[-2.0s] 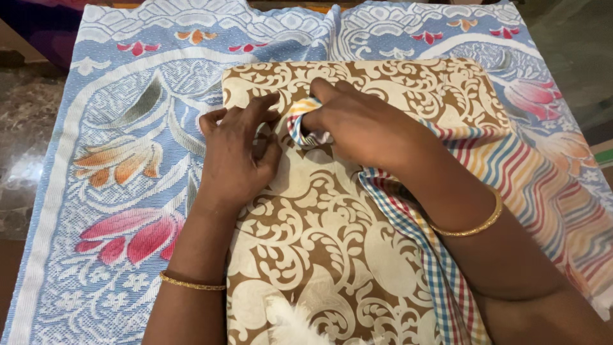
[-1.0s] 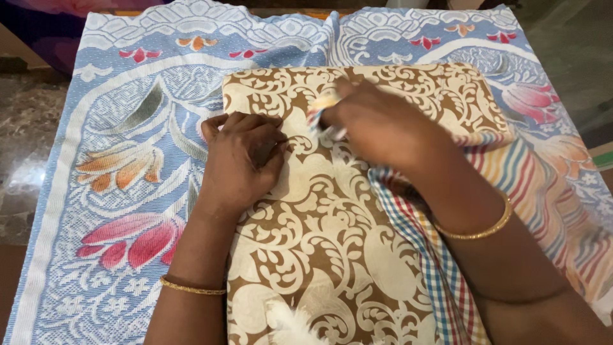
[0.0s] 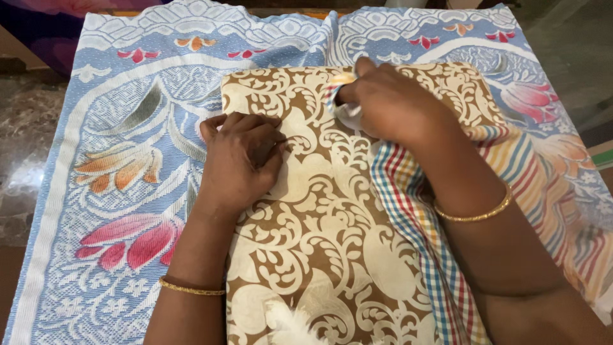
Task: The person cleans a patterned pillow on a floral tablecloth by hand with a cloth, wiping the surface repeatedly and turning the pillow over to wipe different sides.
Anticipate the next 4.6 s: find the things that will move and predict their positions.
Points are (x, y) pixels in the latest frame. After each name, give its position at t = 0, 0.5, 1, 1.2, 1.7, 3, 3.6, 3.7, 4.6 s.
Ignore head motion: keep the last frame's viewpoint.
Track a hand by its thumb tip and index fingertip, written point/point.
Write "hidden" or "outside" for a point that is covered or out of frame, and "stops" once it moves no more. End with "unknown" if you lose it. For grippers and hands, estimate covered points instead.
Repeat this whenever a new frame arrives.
multicolored checked cloth: (412, 187) (413, 184) (404, 189) (420, 179) (412, 184) (416, 202) (416, 210) (423, 224) (448, 217)
left hand: (282, 152)/(282, 143) (282, 152)/(283, 144) (280, 153)/(282, 144) (279, 153)/(281, 144) (281, 153)/(282, 145) (281, 152)/(282, 143) (282, 153)/(282, 143) (285, 155)/(284, 146) (326, 169)/(323, 150)
right hand: (364, 119)/(341, 106) (367, 114)/(342, 96) (348, 128)/(337, 112) (383, 103)/(359, 82) (360, 119)/(349, 103) (376, 128)/(343, 115) (367, 146)/(347, 140) (367, 152)/(341, 150) (411, 129)/(405, 112)

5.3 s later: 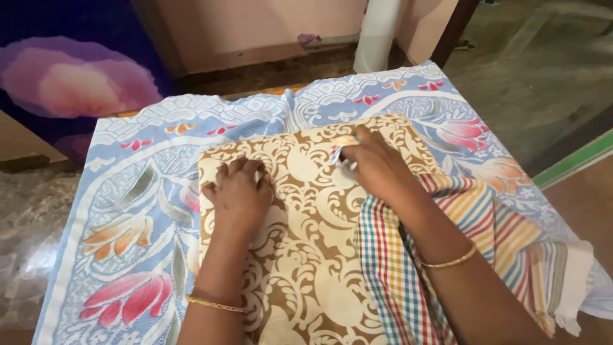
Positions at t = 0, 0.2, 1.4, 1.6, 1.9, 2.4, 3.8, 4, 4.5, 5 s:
multicolored checked cloth: (397, 240) (392, 245) (399, 244) (413, 235) (400, 248) (406, 236) (431, 225) (441, 226) (432, 221) (431, 222)
left hand: (265, 178)/(258, 166) (273, 178)/(266, 167) (308, 201)/(298, 166) stops
right hand: (348, 169)/(343, 158) (342, 183)/(329, 172) (353, 175)/(349, 164) (374, 160)/(374, 149) (353, 173)/(353, 165) (368, 166)/(356, 155) (416, 145)/(410, 134) (439, 138)/(433, 122) (420, 138)/(415, 121) (420, 137)/(410, 119)

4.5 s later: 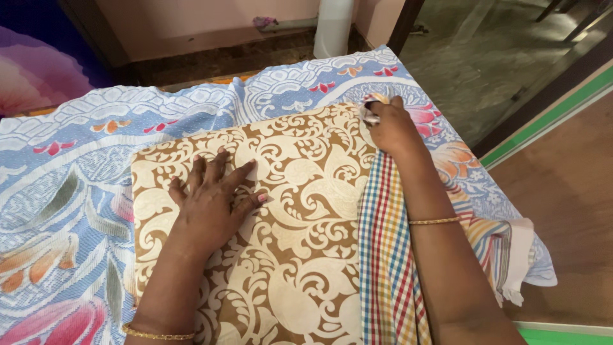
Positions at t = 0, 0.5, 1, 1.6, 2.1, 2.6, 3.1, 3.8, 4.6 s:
multicolored checked cloth: (391, 211) (389, 212) (403, 212) (399, 213) (397, 212) (392, 217) (392, 222) (388, 222) (378, 218)
right hand: (375, 127)/(369, 109) (374, 126)/(364, 107) (402, 146)/(397, 141) (391, 144)/(383, 128) (384, 140)/(383, 123) (380, 151)/(376, 140) (368, 155)/(360, 142) (370, 150)/(361, 140) (359, 141)/(351, 126)

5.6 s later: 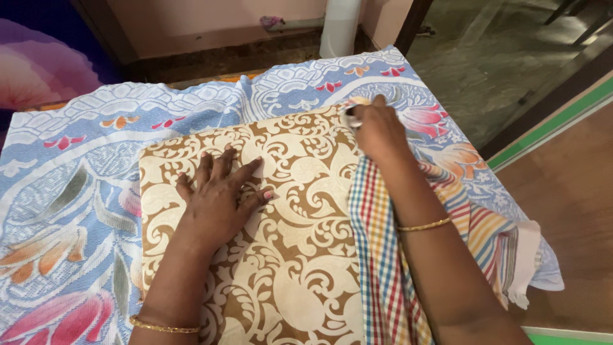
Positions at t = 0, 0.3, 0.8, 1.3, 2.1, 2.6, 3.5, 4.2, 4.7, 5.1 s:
multicolored checked cloth: (378, 211) (374, 212) (376, 207) (375, 216) (387, 216) (385, 222) (383, 232) (382, 234) (383, 239) (383, 233)
right hand: (360, 128)/(353, 115) (347, 135)/(333, 122) (346, 137)/(339, 115) (343, 146)/(323, 128) (373, 134)/(362, 121) (366, 145)/(354, 134) (353, 166)/(341, 160) (355, 166)/(348, 161) (348, 178)/(348, 166) (350, 167)/(344, 161)

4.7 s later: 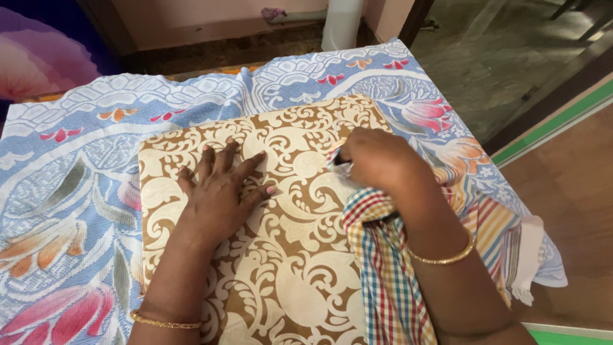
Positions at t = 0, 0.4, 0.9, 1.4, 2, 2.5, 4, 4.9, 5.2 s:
multicolored checked cloth: (386, 235) (385, 229) (386, 220) (385, 215) (380, 213) (376, 213) (381, 211) (392, 222) (403, 212)
right hand: (351, 173)/(351, 161) (353, 162)/(347, 155) (360, 149)/(355, 141) (366, 138)/(357, 127) (357, 133)/(349, 117) (347, 141)/(331, 126) (363, 128)/(352, 117) (372, 159)/(359, 140) (401, 140)/(392, 118)

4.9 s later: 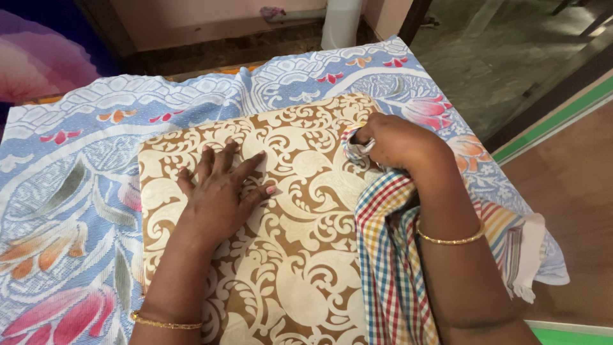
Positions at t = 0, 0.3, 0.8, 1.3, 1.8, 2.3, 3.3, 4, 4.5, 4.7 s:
multicolored checked cloth: (393, 220) (404, 210) (415, 234) (453, 268) (482, 264) (403, 280) (284, 298) (279, 291) (276, 292) (281, 282)
brown and cream patterned pillow: (287, 231) (287, 231) (287, 231) (283, 252) (271, 211) (261, 203) (245, 212) stops
left hand: (270, 192)/(259, 154) (270, 192)/(259, 156) (179, 249)/(145, 225) (175, 293)/(137, 269) (172, 241)/(136, 219) (122, 184)/(123, 168) (83, 198)/(134, 173) (85, 194)/(142, 173) (84, 198)/(140, 176) (82, 198)/(140, 175)
right hand: (372, 157)/(359, 138) (401, 138)/(392, 116) (414, 166)/(410, 146) (434, 181)/(439, 163) (482, 110)/(478, 83) (338, 70)/(296, 4) (193, 255)/(165, 252) (186, 232)/(159, 230) (180, 250)/(162, 243) (202, 219)/(171, 210)

